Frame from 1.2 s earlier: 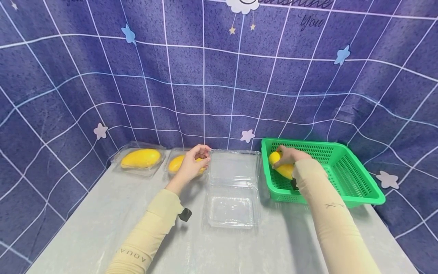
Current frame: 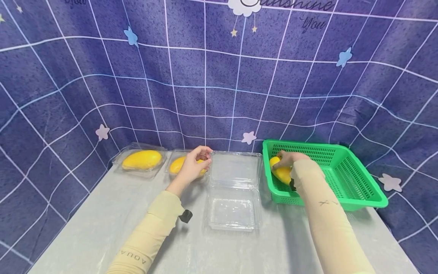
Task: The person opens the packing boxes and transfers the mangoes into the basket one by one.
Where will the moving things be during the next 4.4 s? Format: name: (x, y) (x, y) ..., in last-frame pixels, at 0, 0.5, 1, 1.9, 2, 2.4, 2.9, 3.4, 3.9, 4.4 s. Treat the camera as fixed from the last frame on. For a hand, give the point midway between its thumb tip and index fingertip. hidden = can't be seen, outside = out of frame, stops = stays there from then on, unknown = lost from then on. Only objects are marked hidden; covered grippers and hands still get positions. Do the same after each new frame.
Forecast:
right hand: (270, 160) (271, 162) (275, 163) (272, 158) (271, 158) (270, 158) (268, 165) (267, 171) (268, 182) (264, 199)

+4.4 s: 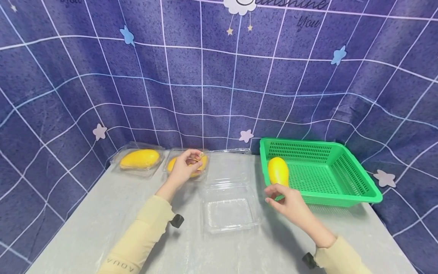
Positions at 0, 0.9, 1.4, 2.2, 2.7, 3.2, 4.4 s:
empty clear clamshell box: (228, 190) (226, 191) (223, 192) (216, 196) (206, 197) (195, 198) (169, 205)
left hand: (197, 159) (195, 162) (193, 164) (183, 168) (169, 172) (153, 178) (116, 192)
right hand: (261, 197) (256, 213) (254, 215) (253, 210) (247, 204) (236, 200) (212, 196)

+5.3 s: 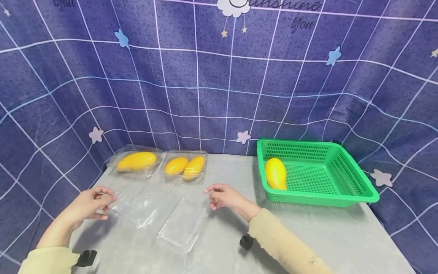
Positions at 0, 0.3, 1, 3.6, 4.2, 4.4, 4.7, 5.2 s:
empty clear clamshell box: (162, 211) (160, 210) (151, 209) (129, 210) stops
left hand: (112, 197) (109, 202) (101, 206) (105, 186) (132, 162) (140, 157) (149, 159) (157, 159)
right hand: (202, 195) (199, 196) (190, 192) (192, 177) (200, 169) (201, 169) stops

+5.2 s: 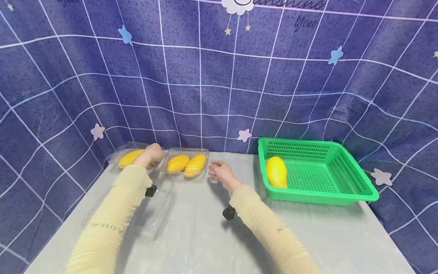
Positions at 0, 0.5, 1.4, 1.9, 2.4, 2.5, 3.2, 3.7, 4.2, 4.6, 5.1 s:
clear clamshell box with two mangoes: (186, 164) (185, 164) (186, 164) (188, 161) (192, 157) (193, 156) (197, 151) (203, 149) (210, 150) (216, 153) (222, 160)
left hand: (159, 156) (162, 155) (160, 162) (163, 160) (165, 156) (166, 156) (169, 150) (174, 148) (180, 149) (184, 153) (188, 160)
right hand: (205, 165) (202, 168) (201, 168) (203, 165) (208, 161) (209, 161) (214, 155) (222, 153) (231, 154) (239, 158) (246, 166)

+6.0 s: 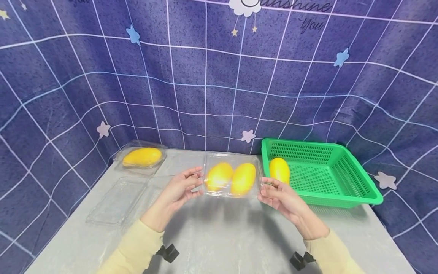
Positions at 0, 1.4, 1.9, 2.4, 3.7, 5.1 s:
clear clamshell box with two mangoes: (231, 177) (234, 204) stops
left hand: (197, 175) (203, 201) (203, 206) (202, 206) (228, 205) (254, 226)
right hand: (256, 186) (258, 214) (258, 218) stops

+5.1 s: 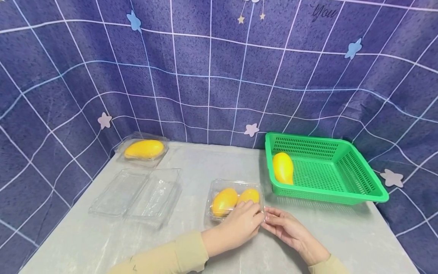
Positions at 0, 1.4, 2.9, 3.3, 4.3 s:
left hand: (256, 222) (254, 221) (257, 220) (256, 220) (250, 195)

